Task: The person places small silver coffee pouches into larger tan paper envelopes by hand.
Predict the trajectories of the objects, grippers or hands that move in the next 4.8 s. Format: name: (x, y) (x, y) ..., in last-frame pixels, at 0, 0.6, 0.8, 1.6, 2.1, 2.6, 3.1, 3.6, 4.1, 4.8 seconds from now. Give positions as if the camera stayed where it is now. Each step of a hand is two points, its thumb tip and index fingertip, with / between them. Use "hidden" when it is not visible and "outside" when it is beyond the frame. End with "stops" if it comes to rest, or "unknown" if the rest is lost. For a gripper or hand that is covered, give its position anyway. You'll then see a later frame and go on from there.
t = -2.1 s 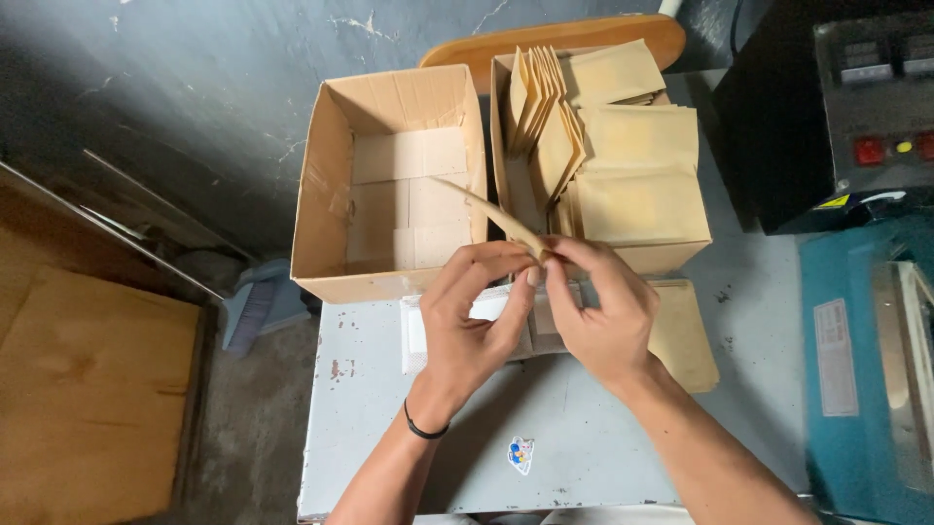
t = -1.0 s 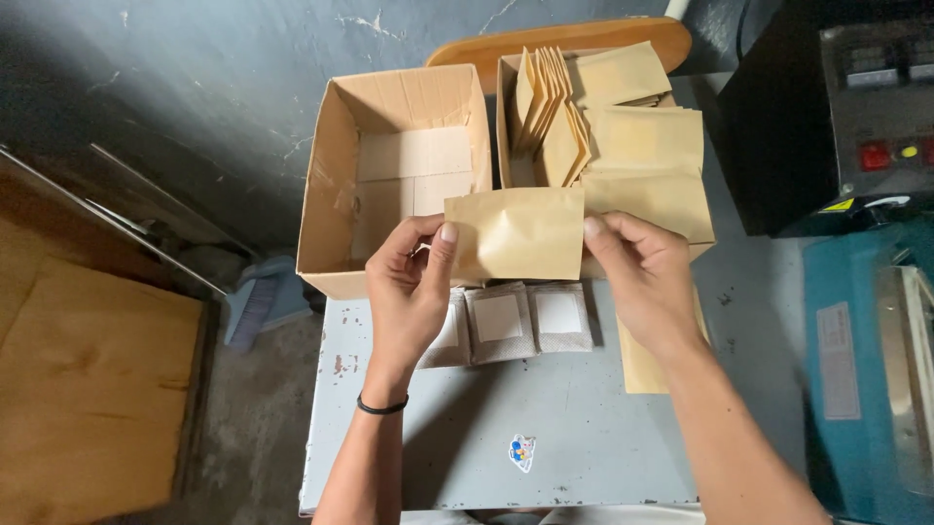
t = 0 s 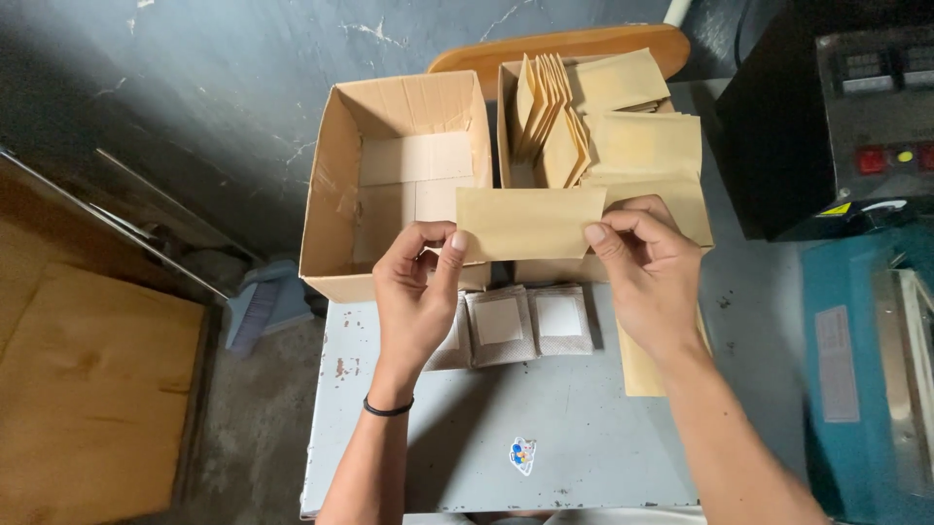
tan paper envelope: (530, 223) (473, 257) (464, 257) (459, 256) (454, 255) (441, 252) (427, 247) (428, 247) (425, 248) (420, 242)
silver coffee pouch: (501, 324) (501, 324) (501, 324) (501, 324) (501, 324) (501, 324) (494, 323) (497, 322) (497, 324) (521, 307)
left hand: (461, 235)/(467, 239) (411, 225)/(421, 203) (406, 226)/(427, 200) (424, 226)/(424, 193) (433, 228)/(444, 217) (416, 215)/(436, 204) (400, 213)/(412, 205) (400, 210)/(406, 199) (397, 210)/(410, 199) (384, 208)/(420, 194)
right hand: (593, 224)/(593, 236) (520, 278)/(517, 282) (505, 290)/(493, 292) (472, 321)/(476, 303) (500, 311)/(461, 289) (542, 268)/(530, 268) (490, 352)/(521, 282) (492, 358)/(524, 294) (493, 357)/(520, 299) (516, 291)/(501, 289)

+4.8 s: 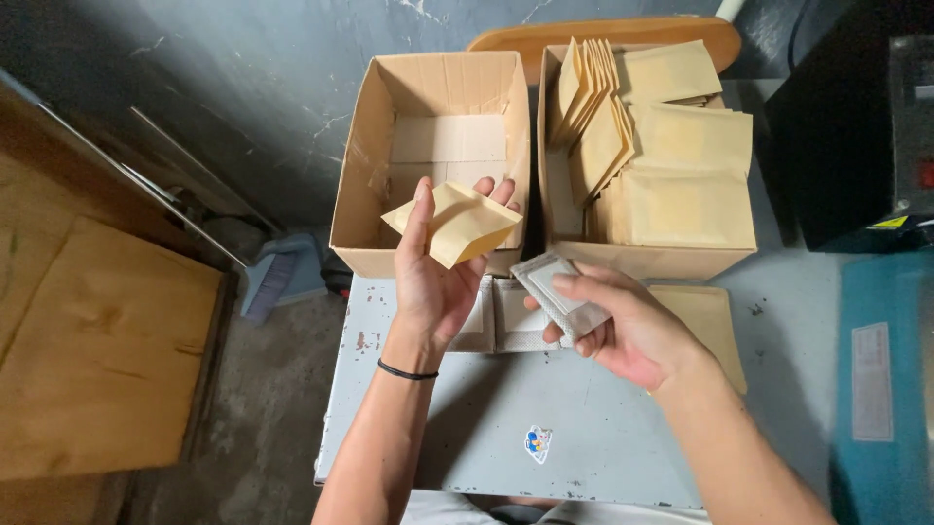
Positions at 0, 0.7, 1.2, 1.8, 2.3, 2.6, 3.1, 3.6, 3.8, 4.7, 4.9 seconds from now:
tan paper envelope: (457, 223) (464, 224) (474, 227) (482, 231) (488, 234) (491, 236) (495, 239) (500, 240) (502, 240) (476, 219) (476, 225)
silver coffee pouch: (560, 296) (561, 299) (557, 306) (557, 311) (557, 311) (554, 314) (555, 314) (552, 311) (553, 310) (532, 273) (523, 280)
left hand: (426, 185)/(460, 174) (449, 194)/(430, 161) (470, 207)/(440, 158) (479, 210)/(449, 162) (486, 214)/(458, 161) (487, 215)/(461, 162) (492, 217)/(465, 161) (497, 222)/(472, 164) (502, 224)/(478, 161) (470, 209)/(546, 194) (420, 191)/(445, 162)
right hand: (553, 280)/(534, 277) (566, 285)/(532, 292) (557, 292)/(529, 300) (554, 300)/(527, 307) (552, 300)/(532, 315) (550, 301)/(528, 313) (548, 299)/(532, 313) (546, 301)/(533, 317) (548, 300)/(538, 315) (579, 274)/(554, 276) (560, 288)/(543, 296)

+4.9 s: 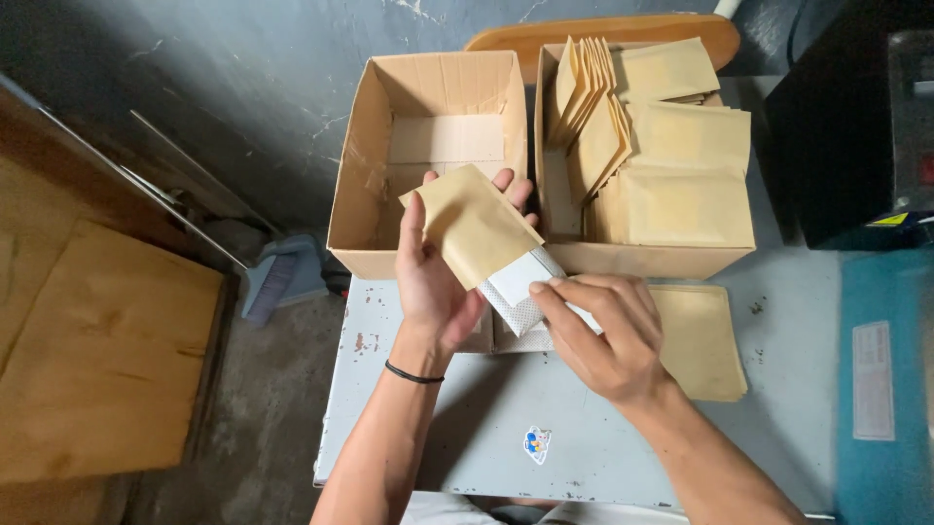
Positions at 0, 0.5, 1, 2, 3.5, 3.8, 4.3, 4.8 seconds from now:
tan paper envelope: (471, 225) (462, 231) (466, 233) (472, 236) (549, 202) (552, 206) stops
silver coffee pouch: (517, 280) (494, 289) (492, 287) (495, 292) hidden hidden hidden hidden
left hand: (414, 191)/(440, 162) (410, 198)/(432, 163) (419, 199)/(440, 166) (438, 199)/(456, 165) (563, 252)/(559, 253) (566, 270)/(556, 279) (567, 265)/(562, 287) (570, 262)/(568, 282)
right hand: (555, 288)/(537, 295) (526, 306)/(519, 309) (523, 297)/(511, 302) (505, 287)/(502, 279) (581, 252)/(588, 270) (576, 255)/(583, 288) (576, 255)/(582, 286) (582, 260)/(591, 289)

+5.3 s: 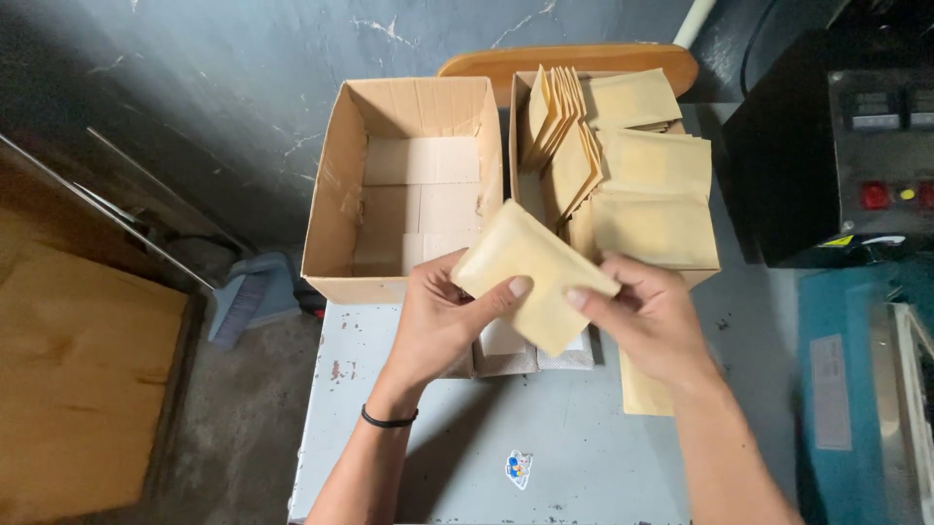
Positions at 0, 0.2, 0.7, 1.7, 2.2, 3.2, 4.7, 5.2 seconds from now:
tan paper envelope: (534, 276) (566, 275) (554, 233) (565, 160) hidden hidden hidden hidden
tan paper envelope: (657, 367) (657, 367) (657, 367) (657, 367) (657, 367) (677, 359) (541, 222) (531, 248)
left hand: (529, 283)/(521, 280) (567, 303)/(562, 283) (513, 266)/(510, 266) (480, 255)/(486, 258) (551, 301)/(559, 287) (636, 423)/(636, 388) (524, 274)/(525, 241) (539, 282)/(527, 251)
right hand: (568, 296)/(586, 308) (604, 257)/(610, 274) (600, 243)/(611, 262) (564, 168)/(582, 149) (648, 272)/(640, 234) (646, 373)/(711, 341) (586, 233)/(593, 227) (556, 267)/(546, 253)

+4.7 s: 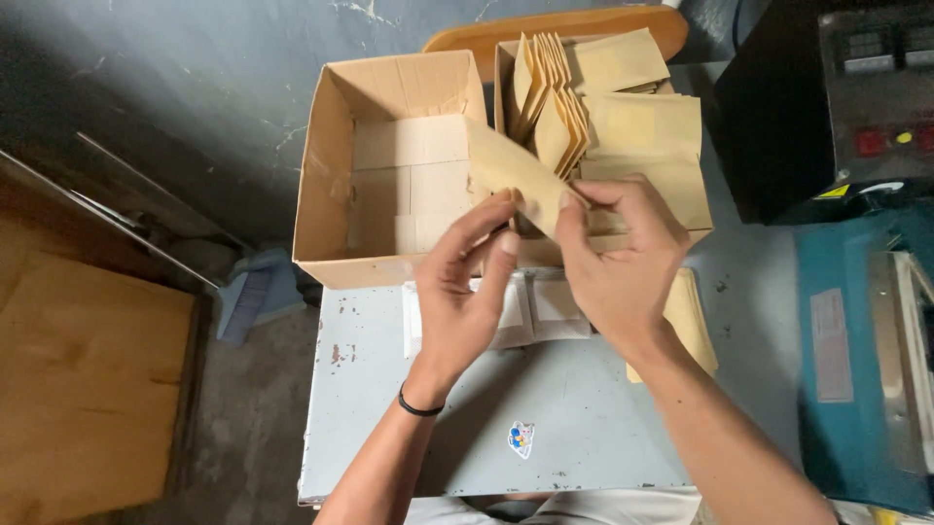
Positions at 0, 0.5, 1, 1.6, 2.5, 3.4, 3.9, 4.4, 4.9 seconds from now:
tan paper envelope: (522, 179) (516, 210) (518, 210) (520, 211) (516, 206) (504, 200) (519, 196) (517, 212) (529, 204)
left hand: (512, 238)/(511, 204) (529, 246)/(516, 217) (526, 251)/(511, 226) (530, 250)/(516, 226) (521, 243)/(525, 231) (523, 246)/(520, 242) (446, 211)/(447, 203) (445, 207)/(450, 204) (456, 215)/(460, 220)
right hand: (572, 192)/(579, 185) (544, 229)/(533, 215) (549, 233)/(537, 221) (550, 234)/(539, 222) (528, 250)/(534, 224) (554, 231)/(553, 233) (583, 213)/(577, 204) (581, 210)/(576, 223) (595, 204)/(593, 221)

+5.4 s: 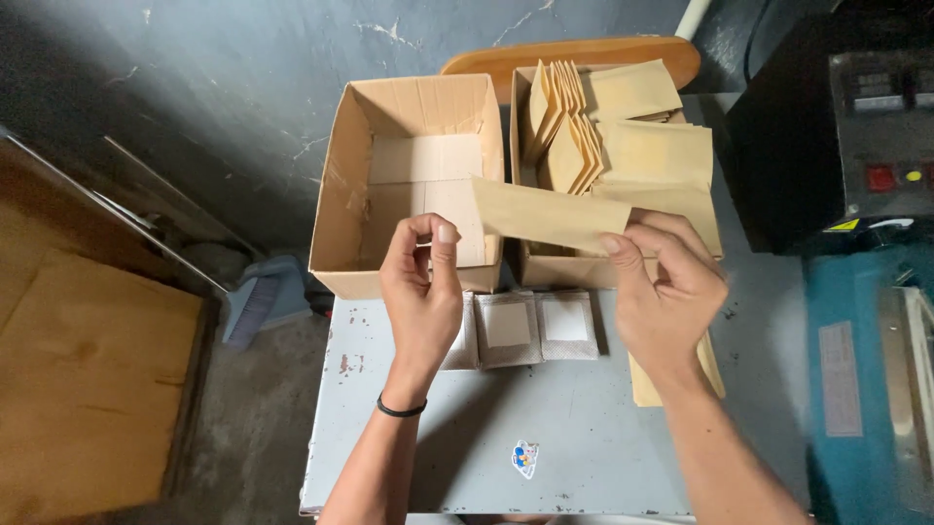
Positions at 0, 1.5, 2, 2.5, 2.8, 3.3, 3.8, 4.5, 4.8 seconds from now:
tan paper envelope: (552, 217) (466, 254) (393, 235) (371, 235) (374, 235) (382, 235) (420, 236) (449, 245) (453, 248)
silver coffee pouch: (458, 334) (458, 334) (458, 334) (440, 329) (441, 329) (485, 306) (520, 309) (520, 321) (521, 324)
left hand: (445, 226)/(455, 231) (439, 224)/(430, 194) (358, 209)/(352, 179) (334, 209)/(329, 182) (336, 208)/(329, 180) (339, 207)/(339, 179) (389, 207)/(370, 177) (423, 219)/(409, 179) (427, 219)/(418, 180)
right hand: (611, 235)/(613, 238) (493, 315)/(488, 304) (505, 294)/(503, 288) (421, 351)/(467, 294) (422, 353)/(465, 300) (482, 298)/(484, 287) (505, 296)/(493, 302) (510, 294)/(491, 313) (513, 297)/(491, 315)

